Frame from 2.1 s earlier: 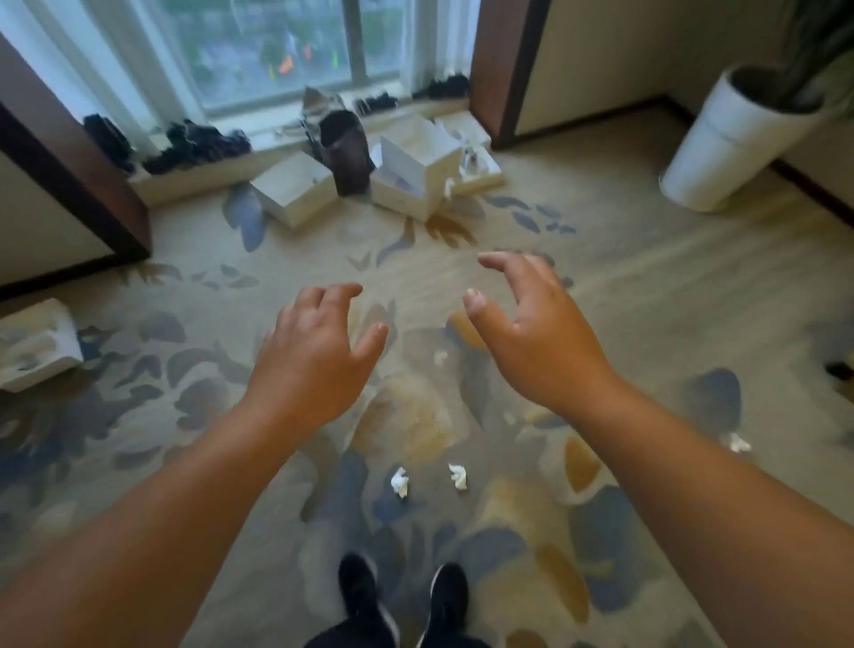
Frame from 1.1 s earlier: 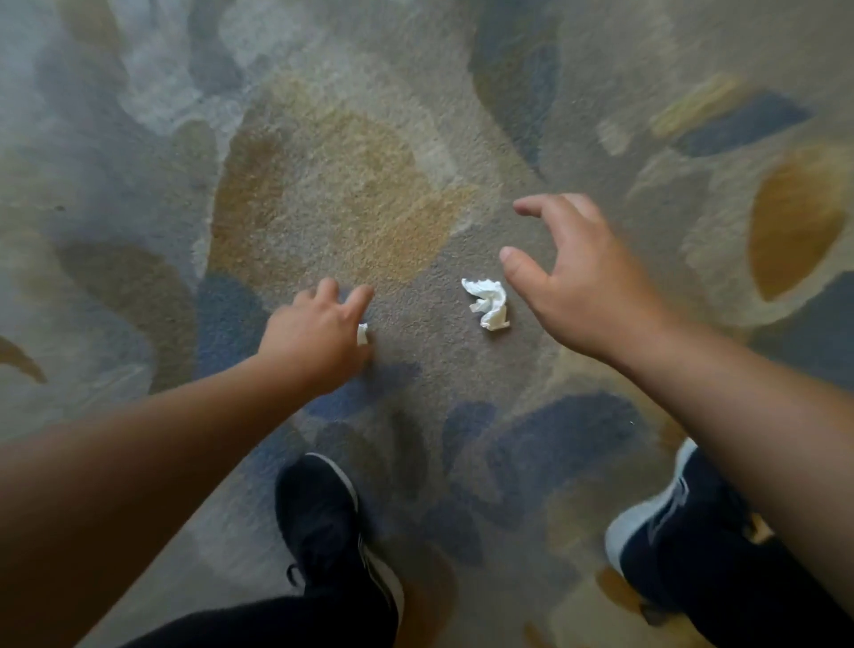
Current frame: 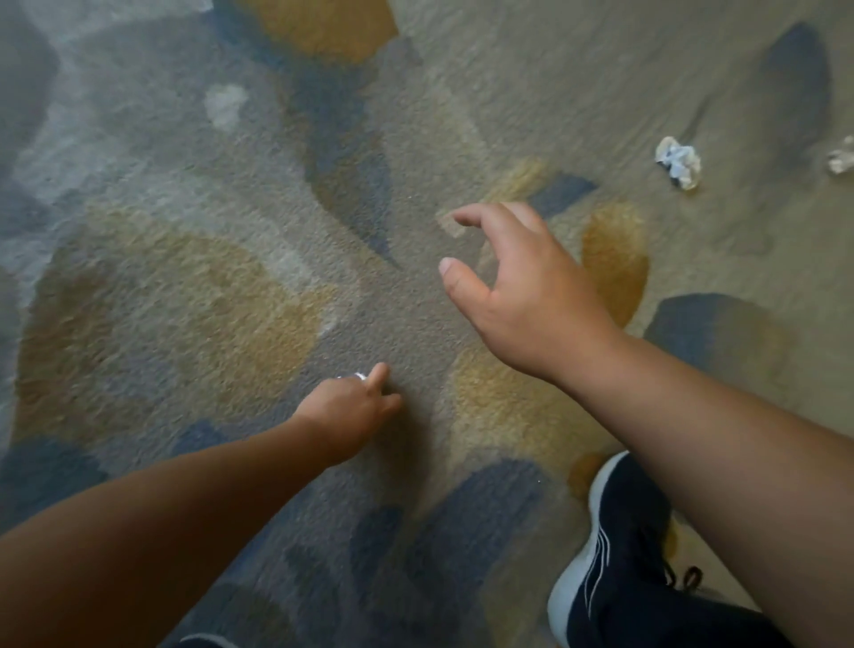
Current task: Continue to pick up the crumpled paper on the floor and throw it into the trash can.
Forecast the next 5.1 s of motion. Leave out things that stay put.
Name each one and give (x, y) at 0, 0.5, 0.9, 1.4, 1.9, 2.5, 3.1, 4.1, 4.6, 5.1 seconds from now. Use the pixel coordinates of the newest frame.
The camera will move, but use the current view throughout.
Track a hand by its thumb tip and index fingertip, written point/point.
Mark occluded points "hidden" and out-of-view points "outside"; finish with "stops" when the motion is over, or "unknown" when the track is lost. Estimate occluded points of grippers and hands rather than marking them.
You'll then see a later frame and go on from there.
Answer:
crumpled white paper ball: (358, 378) (507, 259) outside outside outside outside outside outside hidden hidden
small crumpled white paper: (841, 156) (841, 156) (841, 156) (841, 156) (841, 156) (841, 156) (838, 152) outside outside hidden
left hand: (372, 411)/(381, 403) (519, 268)/(495, 243) (851, 5)/outside outside outside outside outside outside unknown
right hand: (443, 255)/(456, 209) (684, 72)/(681, 18) outside outside (709, 145)/(707, 121) (834, 65)/(829, 82) outside outside unknown

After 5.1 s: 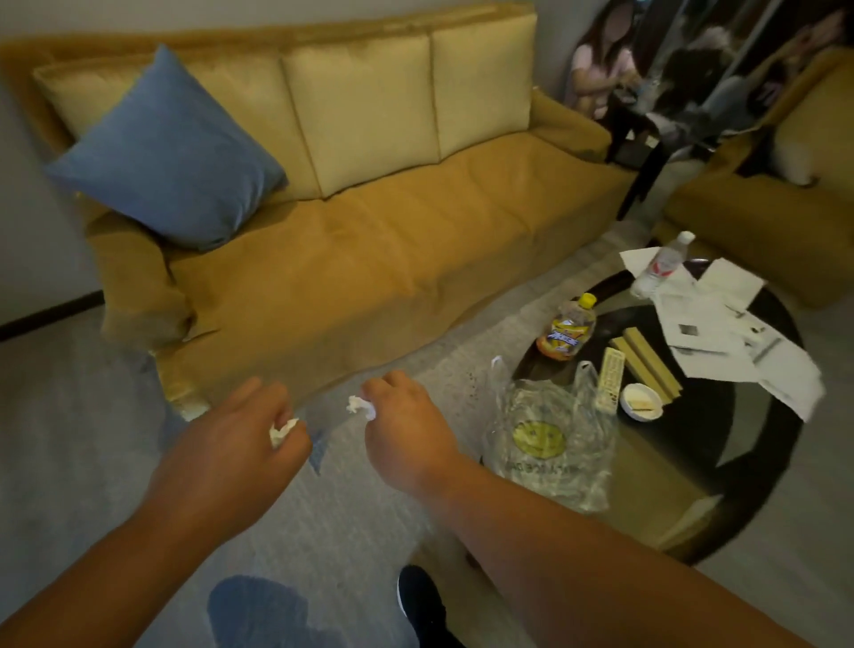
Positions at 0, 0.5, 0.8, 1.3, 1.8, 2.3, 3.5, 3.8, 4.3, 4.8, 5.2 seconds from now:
crumpled white paper ball: (282, 432) outside outside hidden hidden hidden hidden hidden hidden hidden hidden
small crumpled white paper: (360, 408) (476, 526) outside hidden hidden hidden hidden hidden hidden hidden hidden
left hand: (296, 419)/(272, 439) outside unknown
right hand: (373, 411)/(364, 399) (513, 630)/(491, 586) outside unknown

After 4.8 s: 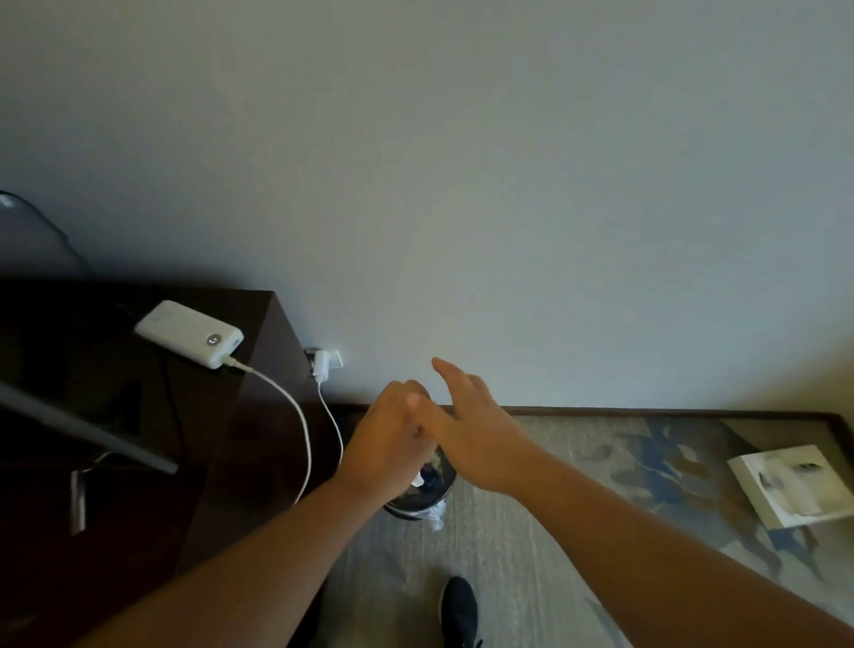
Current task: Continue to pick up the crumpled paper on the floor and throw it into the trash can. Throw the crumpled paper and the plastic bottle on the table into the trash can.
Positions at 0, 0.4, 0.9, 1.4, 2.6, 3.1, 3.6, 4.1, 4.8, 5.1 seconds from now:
long crumpled white tissue: (418, 478) (413, 442) (427, 464) (427, 464) hidden hidden hidden hidden hidden hidden
left hand: (433, 421)/(440, 424) (426, 428)/(431, 421) (430, 425)/(422, 410) (366, 396)/(358, 363) unknown
right hand: (410, 390)/(431, 350) (508, 411)/(509, 373) (496, 398)/(492, 370) (364, 370)/(367, 316) unknown

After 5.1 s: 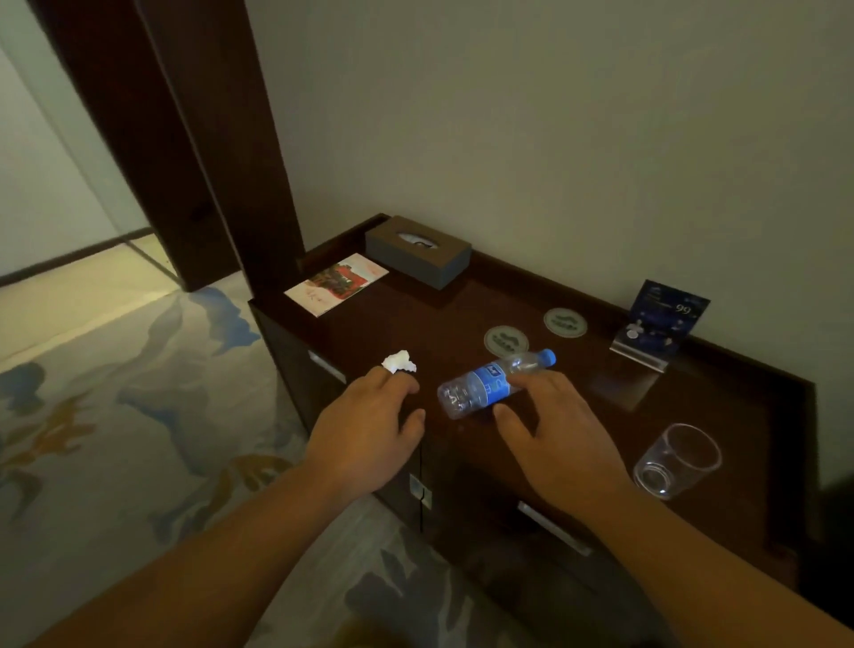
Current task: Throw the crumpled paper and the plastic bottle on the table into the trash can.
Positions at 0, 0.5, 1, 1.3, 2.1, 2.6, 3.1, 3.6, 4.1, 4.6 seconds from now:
small crumpled white tissue: (399, 362) (399, 362) (416, 355) (508, 361) hidden hidden hidden hidden hidden hidden
large crumpled white tissue: (553, 437) (553, 437) (553, 437) (553, 437) (559, 367) (452, 317) (441, 318) (468, 297) (561, 320) hidden
plastic bottle with blue cap and label: (494, 382) (494, 382) (494, 382) (494, 382) (494, 382) (483, 373) (494, 380) (526, 313) (666, 358) hidden
left hand: (425, 402)/(421, 374) (414, 365)/(418, 343) (412, 354)/(416, 355) (502, 365)/(526, 354) (559, 369)/(555, 356) (451, 316)/(448, 306) (440, 318)/(439, 305) (471, 297)/(472, 289) (585, 331)/(565, 327) unknown
right hand: (494, 408)/(503, 375) (512, 359)/(527, 349) (524, 356)/(545, 349) (549, 346)/(575, 343) (566, 345)/(596, 339) (465, 346)/(534, 348) (473, 358)/(537, 359) (501, 289)/(544, 287) (607, 333)/(710, 327) unknown

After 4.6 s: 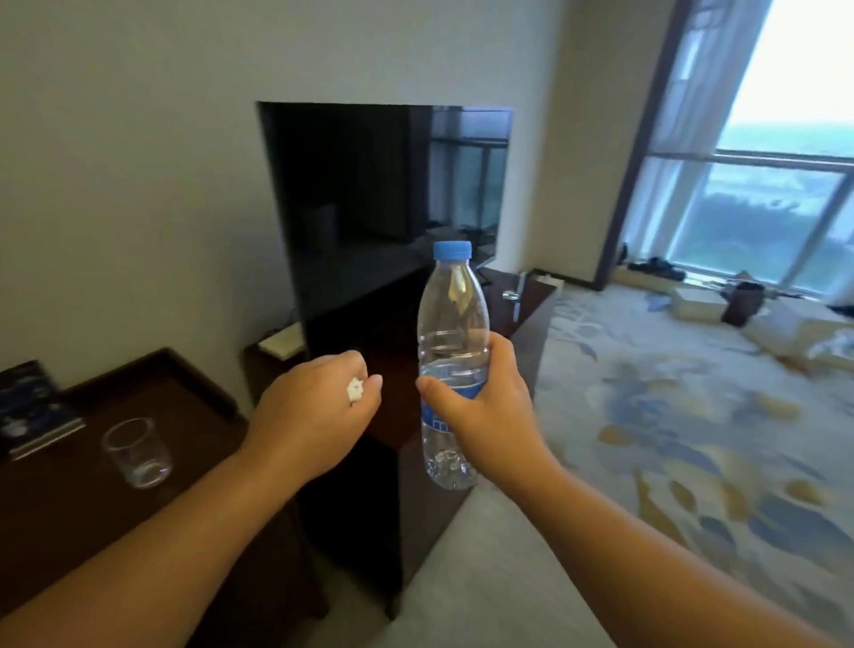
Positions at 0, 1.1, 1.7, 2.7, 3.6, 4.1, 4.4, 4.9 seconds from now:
large crumpled white tissue: (355, 390) (663, 315) (770, 292) (757, 239) (618, 233) (539, 231) (508, 246) (488, 278)
plastic bottle with blue cap and label: (454, 365) (779, 304) outside (828, 218) (668, 210) (577, 206) (532, 221) (492, 251)
left hand: (380, 371)/(362, 395) (709, 284)/(689, 295) (831, 257)/(815, 266) (800, 205)/(789, 212) (662, 198)/(658, 204) (575, 194)/(574, 199) (544, 209)/(544, 206) (512, 231)/(509, 226)
right hand: (421, 380)/(459, 334) (761, 285)/(808, 269) outside (824, 197)/(853, 185) (682, 195)/(686, 187) (594, 191)/(590, 183) (553, 202)/(546, 195) (514, 222)/(503, 214)

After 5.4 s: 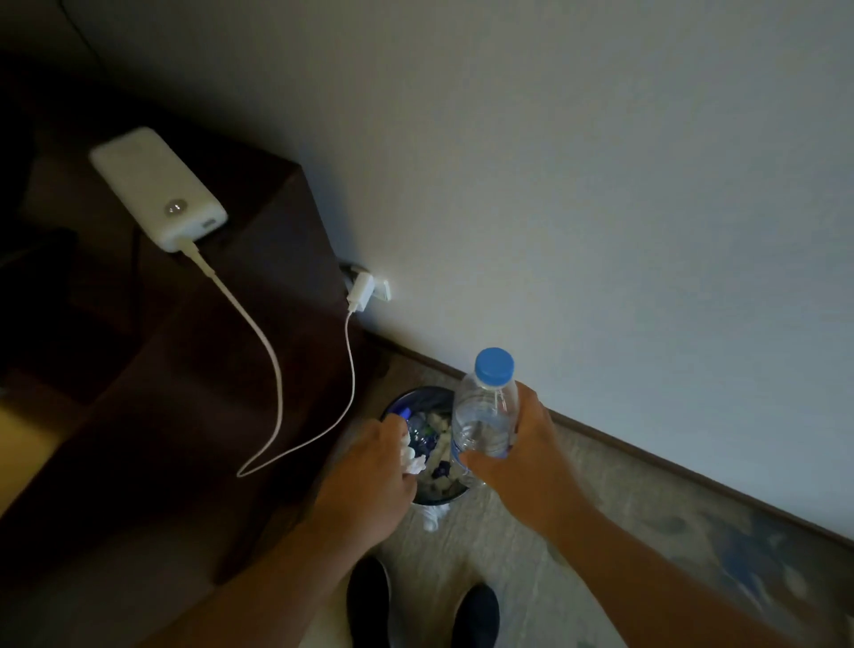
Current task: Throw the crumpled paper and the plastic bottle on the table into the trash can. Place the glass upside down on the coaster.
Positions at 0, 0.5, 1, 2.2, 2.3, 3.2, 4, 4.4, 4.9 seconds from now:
large crumpled white tissue: (411, 457) (442, 438) (442, 438) (442, 438) (442, 438) hidden hidden hidden hidden
plastic bottle with blue cap and label: (484, 417) (440, 472) (440, 472) (440, 472) (440, 472) hidden hidden hidden hidden
left hand: (412, 470)/(410, 436) (408, 446)/(396, 399) (403, 453)/(387, 396) unknown
right hand: (457, 451)/(486, 389) (450, 445)/(487, 380) (488, 452)/(522, 374) unknown

